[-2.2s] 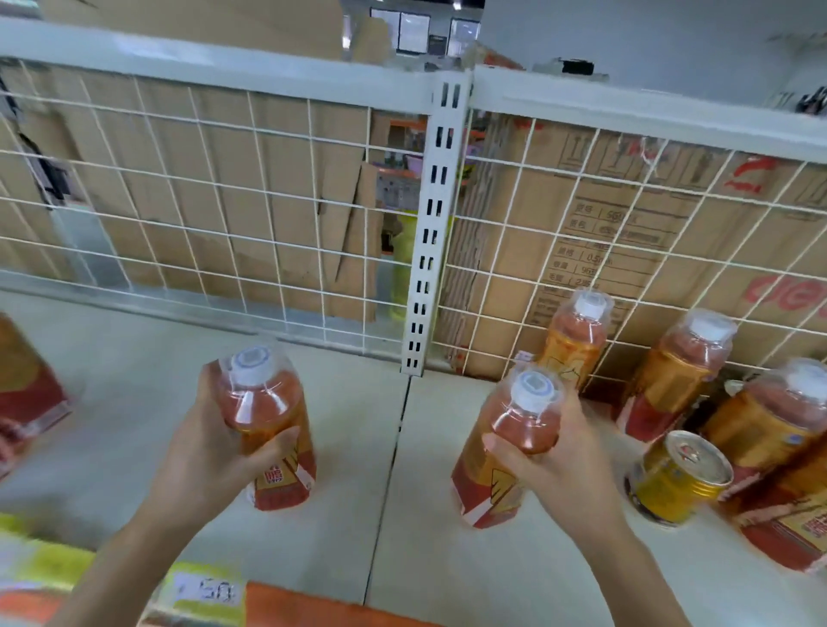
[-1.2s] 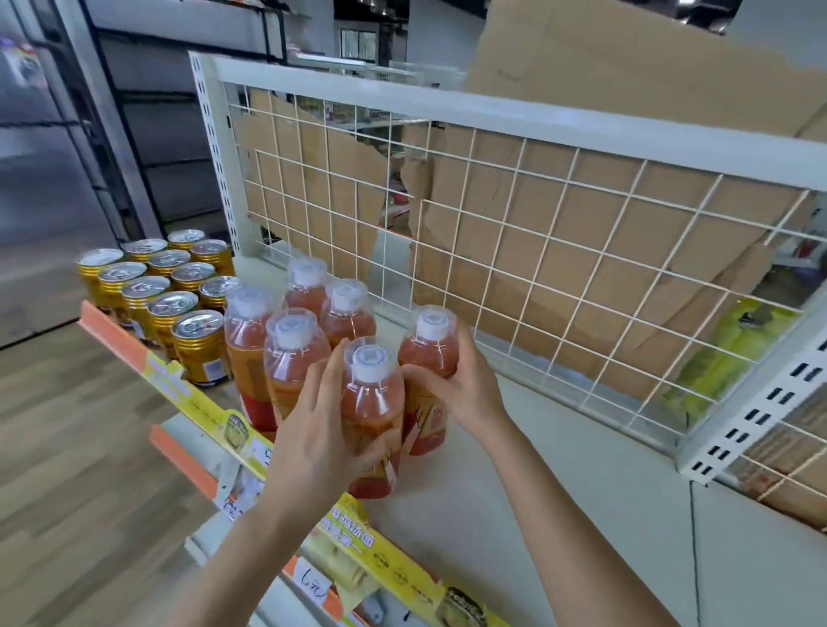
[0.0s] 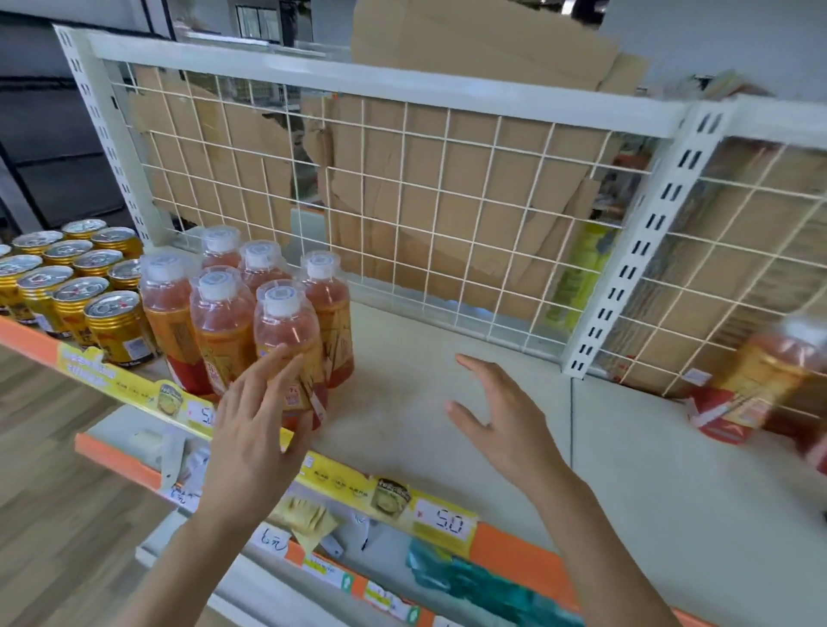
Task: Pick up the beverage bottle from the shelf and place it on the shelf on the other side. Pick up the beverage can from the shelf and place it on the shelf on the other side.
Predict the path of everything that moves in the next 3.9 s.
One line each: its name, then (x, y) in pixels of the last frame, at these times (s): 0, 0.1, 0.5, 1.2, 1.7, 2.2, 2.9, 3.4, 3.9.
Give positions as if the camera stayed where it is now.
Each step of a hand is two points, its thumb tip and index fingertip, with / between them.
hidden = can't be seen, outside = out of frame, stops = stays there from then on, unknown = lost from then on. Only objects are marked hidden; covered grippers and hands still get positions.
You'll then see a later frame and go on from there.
gold beverage can: outside outside outside outside outside outside (745, 606) outside outside
gold beverage can: hidden hidden outside outside outside outside outside (689, 610) outside
left hand: (307, 408)/(299, 356) (340, 425)/(330, 372) (506, 497)/(481, 435) (763, 511)/(729, 457) outside outside outside/(794, 569) outside outside
right hand: (445, 397)/(454, 347) (510, 426)/(521, 367) (814, 602)/outside outside outside outside outside outside/(694, 566) outside/(307, 593)

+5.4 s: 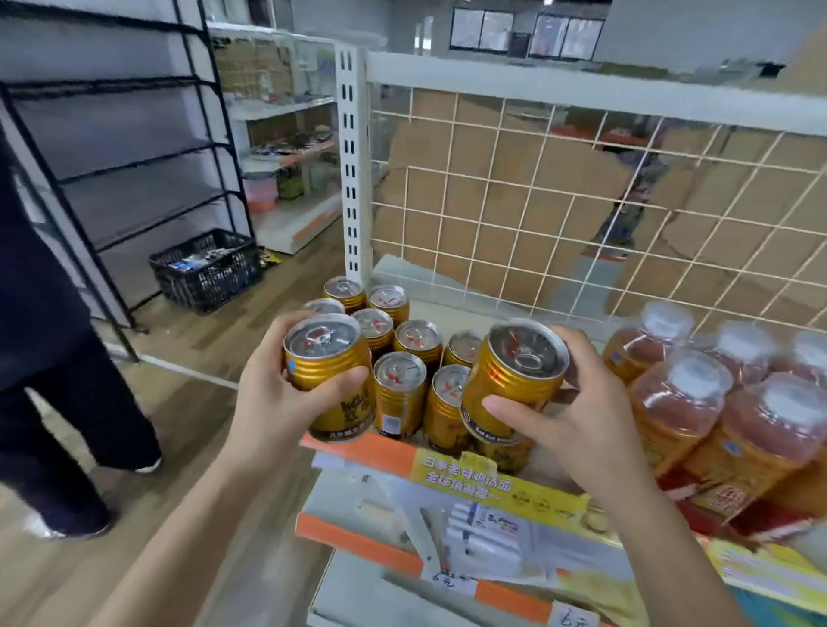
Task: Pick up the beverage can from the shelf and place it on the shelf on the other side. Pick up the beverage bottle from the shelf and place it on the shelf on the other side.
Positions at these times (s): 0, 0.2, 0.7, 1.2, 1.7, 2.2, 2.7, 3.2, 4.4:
gold beverage can: (328, 375) (376, 285) (437, 276) (430, 310) (430, 313) (430, 313) (430, 313) hidden hidden
gold beverage can: (513, 381) (516, 315) (495, 301) (476, 326) (475, 322) (475, 322) (475, 322) hidden hidden
left hand: (369, 378)/(338, 319) (420, 294)/(386, 239) (450, 283)/(450, 253) (447, 304)/(444, 305) (427, 301)/(437, 274) (352, 422)/(366, 384) (494, 548)/(507, 496) outside outside
right hand: (486, 408)/(516, 333) (477, 333)/(522, 273) (477, 307)/(502, 279) (467, 306)/(475, 310) (490, 309)/(501, 283) (541, 499)/(554, 444) outside unknown

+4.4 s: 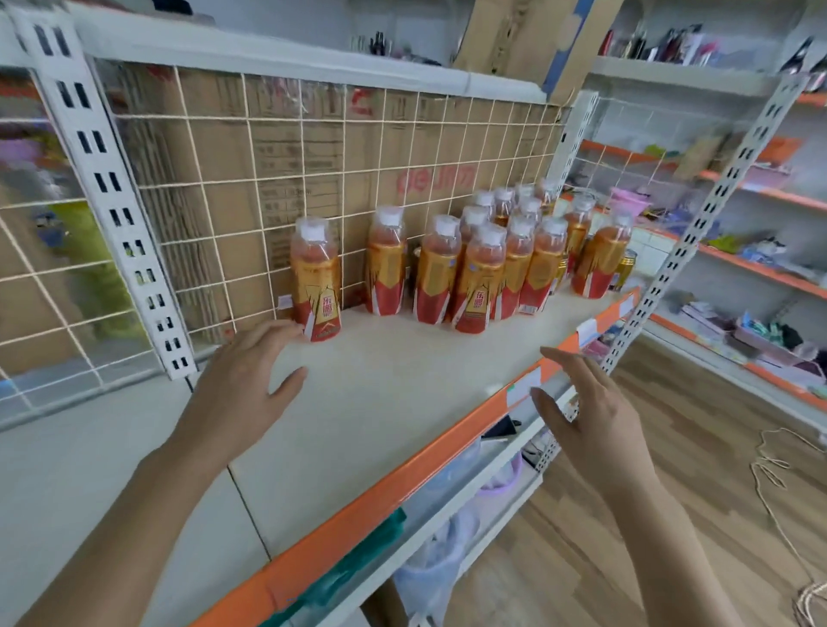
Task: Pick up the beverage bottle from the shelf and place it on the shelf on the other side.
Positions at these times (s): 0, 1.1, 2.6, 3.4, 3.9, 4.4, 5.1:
orange drink bottle with white cap: (315, 279) (307, 303) outside outside outside stops
orange drink bottle with white cap: (479, 278) (482, 286) outside outside stops
left hand: (305, 367)/(302, 326) (343, 299)/(293, 279) outside outside (84, 599)/(4, 572) (304, 357)/(273, 336) (412, 231)/(391, 203)
right hand: (527, 386)/(539, 353) (469, 279)/(481, 246) outside outside (270, 385)/(244, 340) (443, 286)/(434, 262) (426, 246)/(429, 205)

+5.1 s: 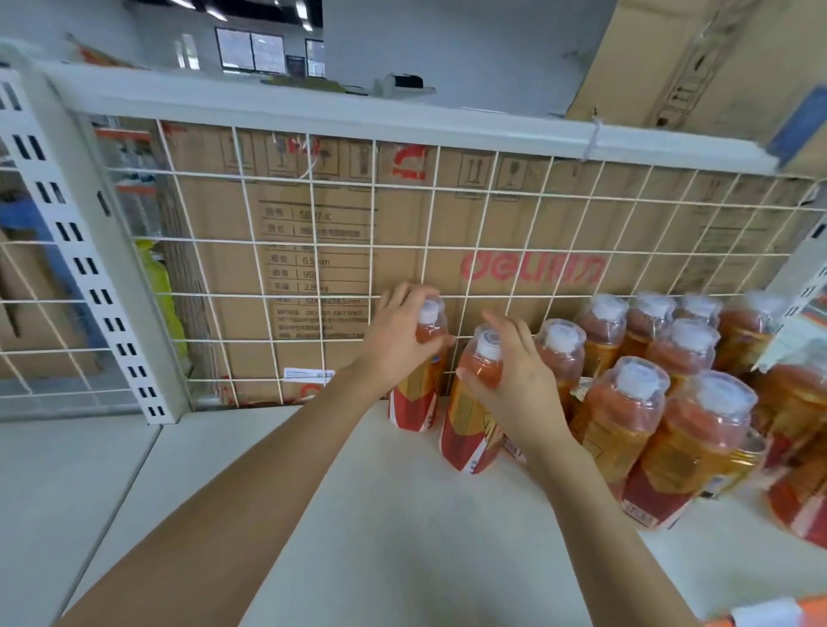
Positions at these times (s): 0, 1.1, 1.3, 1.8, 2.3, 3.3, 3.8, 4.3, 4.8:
orange drink bottle with white cap: (417, 368) (124, 523) outside outside outside outside stops
orange drink bottle with white cap: (474, 401) (338, 485) (279, 502) (26, 519) outside outside stops
left hand: (454, 335)/(439, 291) (137, 491)/(63, 424) outside outside outside outside outside (247, 585)/(254, 494) (464, 449)/(476, 395)
right hand: (457, 365)/(480, 307) (268, 508)/(311, 426) (188, 537)/(236, 440) outside outside outside (337, 595)/(343, 497) outside/(716, 546) outside

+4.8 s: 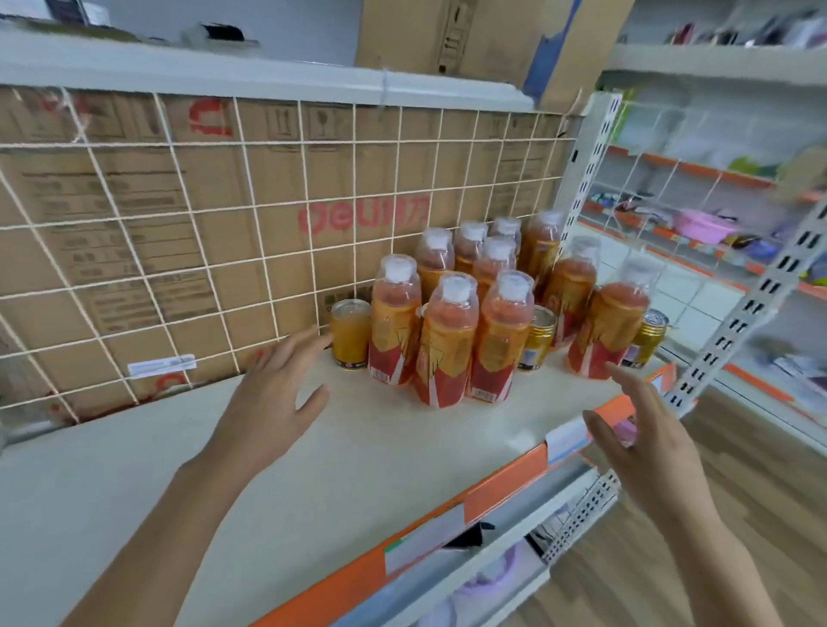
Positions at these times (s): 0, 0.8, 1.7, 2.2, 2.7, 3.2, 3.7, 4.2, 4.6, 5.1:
orange drink bottle with white cap: (447, 340) (446, 339) (248, 475) outside outside outside outside stops
orange drink bottle with white cap: (500, 336) (504, 332) (339, 410) outside outside outside outside stops
left hand: (328, 382)/(330, 333) (486, 341)/(448, 277) (315, 449)/(205, 418) outside unknown
right hand: (583, 415)/(599, 367) (502, 336)/(499, 296) (340, 429)/(323, 361) outside outside outside outside (384, 453)/(368, 390) (573, 403)/(568, 360) (633, 335)/(655, 290)

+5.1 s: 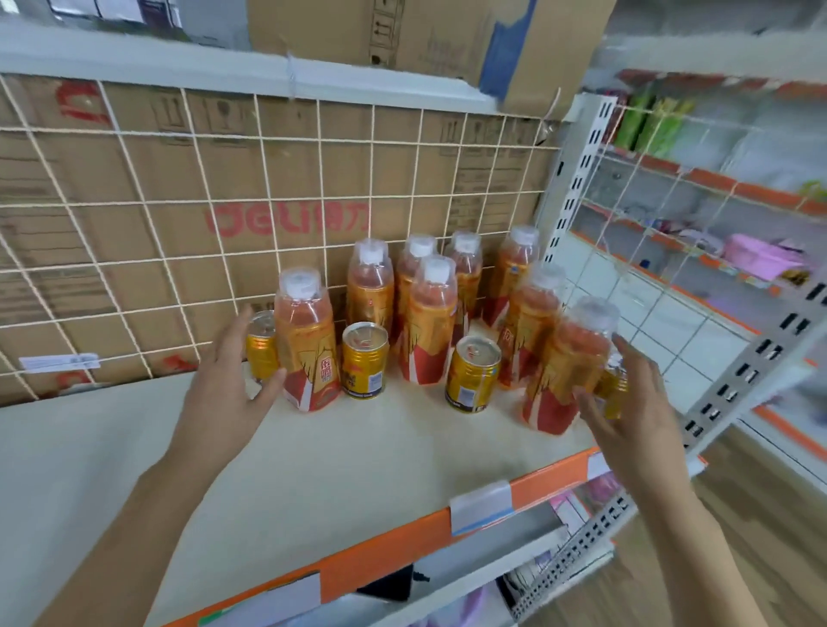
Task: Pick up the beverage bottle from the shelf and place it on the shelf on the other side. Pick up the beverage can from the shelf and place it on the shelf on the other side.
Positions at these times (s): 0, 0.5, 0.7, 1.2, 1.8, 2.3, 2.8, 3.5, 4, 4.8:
orange drink bottle with white cap: (308, 340) (309, 339) (306, 351) (243, 436) outside outside outside outside outside hidden
orange drink bottle with white cap: (569, 368) (566, 367) (559, 374) (468, 409) (124, 474) outside outside outside outside hidden
left hand: (283, 370)/(252, 312) (335, 331)/(291, 286) (334, 342)/(290, 293) (279, 423)/(209, 361) outside outside unknown
right hand: (575, 391)/(609, 338) (557, 328)/(594, 319) (547, 337)/(581, 323) (444, 388)/(466, 343) (27, 483)/(88, 388) outside outside outside (311, 462)/(325, 399) (470, 379)/(484, 336)

